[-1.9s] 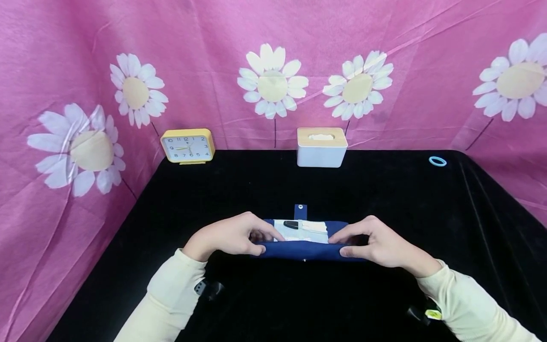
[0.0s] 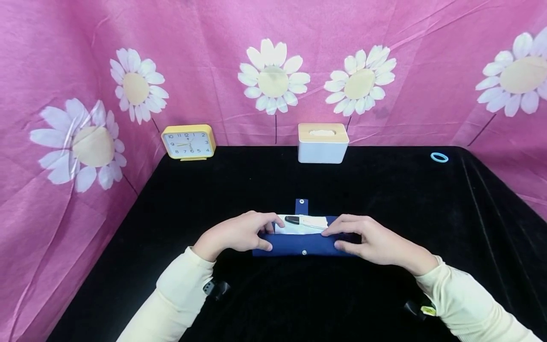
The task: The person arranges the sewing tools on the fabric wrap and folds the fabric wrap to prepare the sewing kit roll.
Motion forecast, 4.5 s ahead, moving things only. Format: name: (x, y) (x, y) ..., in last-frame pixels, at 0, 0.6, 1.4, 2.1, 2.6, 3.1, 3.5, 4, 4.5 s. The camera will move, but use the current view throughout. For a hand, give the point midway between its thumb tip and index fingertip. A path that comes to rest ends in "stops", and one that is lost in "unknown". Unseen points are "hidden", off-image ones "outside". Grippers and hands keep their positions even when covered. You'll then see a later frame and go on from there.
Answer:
navy blue fabric sewing wrap: (305, 237) (306, 230) (306, 226) (304, 226) (303, 226) (304, 229) (303, 226) stops
left hand: (283, 239) (279, 216) (273, 215) (274, 214) (274, 215) (275, 220) (273, 217) stops
right hand: (335, 243) (337, 225) (338, 218) (309, 198) (308, 198) (308, 199) (306, 197) (306, 217) (303, 222)

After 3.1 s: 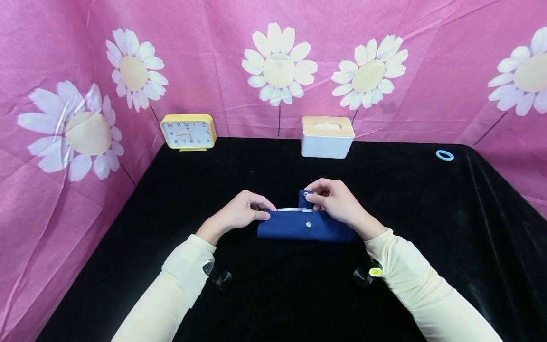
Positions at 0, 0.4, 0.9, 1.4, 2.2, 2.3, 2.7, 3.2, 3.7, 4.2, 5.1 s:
left hand: (277, 216) (276, 214) (275, 212) (274, 212) (273, 209) (279, 210) (291, 221) (292, 219) (295, 224) (284, 219) (280, 218)
right hand: (312, 196) (310, 194) (310, 214) (306, 219) (306, 218) (306, 213) (307, 209) (307, 209) (310, 200) (330, 222) (319, 206)

